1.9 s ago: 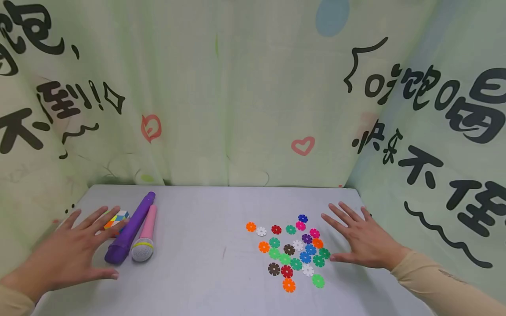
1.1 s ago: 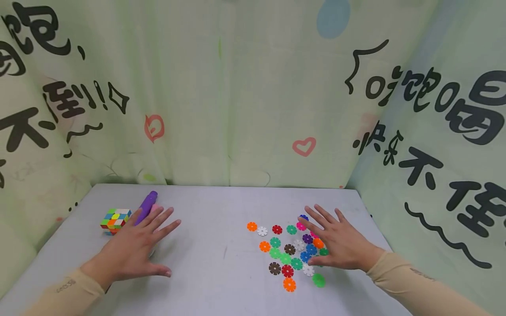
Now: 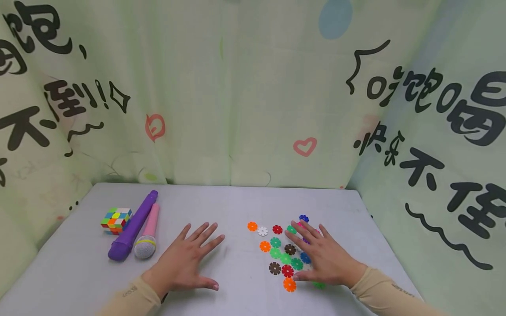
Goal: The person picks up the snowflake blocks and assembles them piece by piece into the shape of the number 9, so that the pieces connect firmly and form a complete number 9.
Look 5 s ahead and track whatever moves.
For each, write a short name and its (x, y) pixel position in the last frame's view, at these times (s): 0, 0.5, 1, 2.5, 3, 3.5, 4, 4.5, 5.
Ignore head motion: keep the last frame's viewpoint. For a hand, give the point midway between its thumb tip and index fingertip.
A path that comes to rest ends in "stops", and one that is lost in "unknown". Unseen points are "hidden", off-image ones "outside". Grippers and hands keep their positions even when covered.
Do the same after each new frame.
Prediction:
brown snowflake block: (274, 269) (274, 269) (274, 269) (274, 269) (268, 271) (266, 272) (257, 259) (248, 258) (246, 259)
orange snowflake block: (289, 284) (289, 284) (289, 284) (289, 284) (289, 284) (289, 285) (291, 283) (272, 262) (257, 259)
left hand: (229, 258) (247, 262) (268, 268) (275, 271) (274, 271) (273, 270) (265, 260) (255, 259) (254, 260)
right hand: (295, 251) (293, 255) (294, 260) (297, 276) (294, 282) (294, 284) (293, 283) (277, 260) (264, 252)

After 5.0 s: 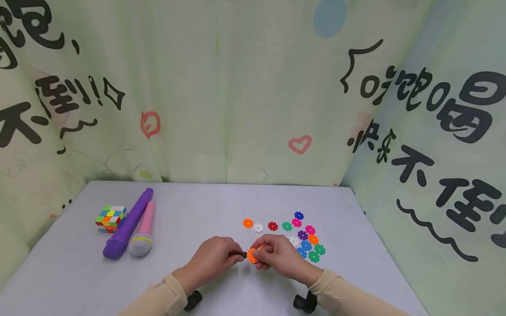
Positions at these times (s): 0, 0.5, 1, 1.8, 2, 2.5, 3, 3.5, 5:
brown snowflake block: (243, 255) (244, 254) (242, 254) (242, 256) (238, 254) (232, 253) (225, 254) (224, 254) (227, 249)
orange snowflake block: (253, 255) (253, 253) (253, 255) (250, 259) (247, 254) (241, 253) (235, 254) (234, 254) (237, 249)
red snowflake block: (281, 265) (281, 265) (281, 265) (281, 265) (281, 265) (281, 265) (281, 265) (283, 265) (246, 254)
right hand: (260, 248) (261, 247) (261, 250) (258, 252) (256, 249) (260, 248) (288, 260) (287, 264) (255, 254)

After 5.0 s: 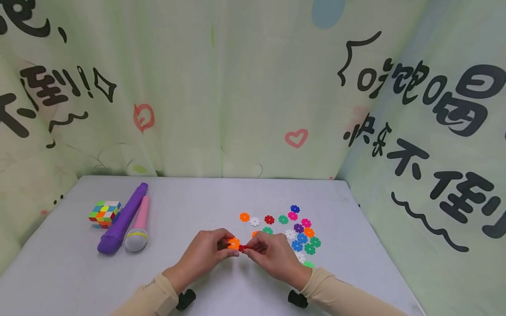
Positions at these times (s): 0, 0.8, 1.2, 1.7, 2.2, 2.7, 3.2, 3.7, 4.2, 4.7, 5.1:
orange snowflake block: (234, 244) (234, 244) (235, 239) (227, 245) (219, 246) (217, 248) (215, 250) (215, 250) (215, 250) (218, 249) (219, 248)
red snowflake block: (243, 248) (242, 247) (245, 242) (238, 243) (228, 245) (227, 248) (227, 249) (227, 249) (227, 250) (230, 248) (231, 248)
light green snowflake block: (309, 265) (309, 265) (309, 265) (309, 265) (309, 265) (309, 265) (309, 265) (310, 267) (295, 263) (243, 249) (243, 250)
right hand: (252, 249) (249, 248) (253, 243) (249, 244) (274, 244) (293, 249) (307, 263) (312, 266) (296, 258) (252, 243) (252, 244)

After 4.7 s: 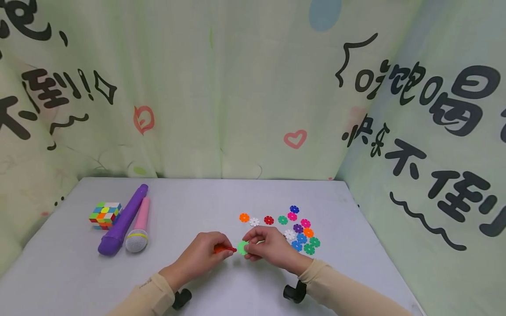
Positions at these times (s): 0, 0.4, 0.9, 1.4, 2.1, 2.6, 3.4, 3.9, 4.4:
red snowflake block: (230, 248) (230, 248) (230, 249) (224, 250) (218, 251) stops
light green snowflake block: (243, 248) (242, 249) (241, 250) (235, 249) (229, 248) stops
white snowflake block: hidden hidden hidden hidden hidden (298, 257) (283, 255) (244, 252) (240, 250)
right hand: (252, 243) (251, 244) (251, 244) (247, 244) (292, 247) (303, 255) (291, 250) (254, 251) (249, 250)

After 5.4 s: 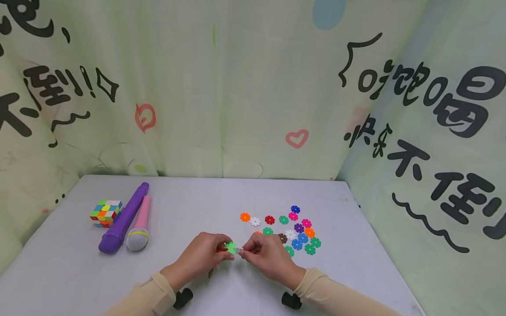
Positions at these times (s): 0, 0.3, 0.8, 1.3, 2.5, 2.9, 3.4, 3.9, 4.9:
light green snowflake block: (231, 248) (230, 245) (226, 246) (222, 245) (216, 247) (217, 246) (216, 246) (218, 247) (220, 249)
white snowflake block: (239, 250) (238, 248) (235, 248) (232, 246) (227, 249) (229, 248) (229, 249) (230, 248) (232, 253)
teal snowflake block: (289, 251) (289, 251) (289, 251) (289, 251) (261, 251) (239, 250) (239, 250) (240, 251) (239, 255)
right hand: (248, 252) (248, 250) (256, 246) (296, 247) (270, 246) (249, 245) stops

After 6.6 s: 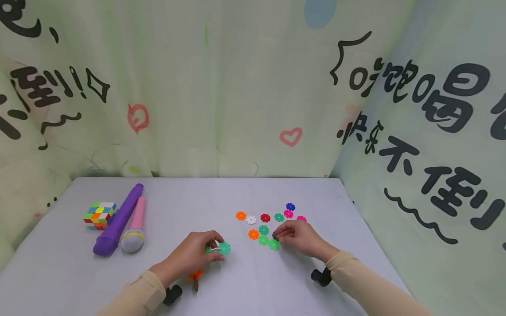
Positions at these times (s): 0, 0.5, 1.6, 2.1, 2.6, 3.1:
brown snowflake block: (195, 285) (198, 288) (202, 288) (204, 289) (207, 289) (211, 288)
orange snowflake block: (195, 275) (196, 276) (199, 277) (200, 278) (202, 278) (206, 279)
light green snowflake block: (274, 245) (273, 245) (246, 247) (233, 246) stops
right hand: (283, 236) (278, 243) (256, 245) (242, 246) stops

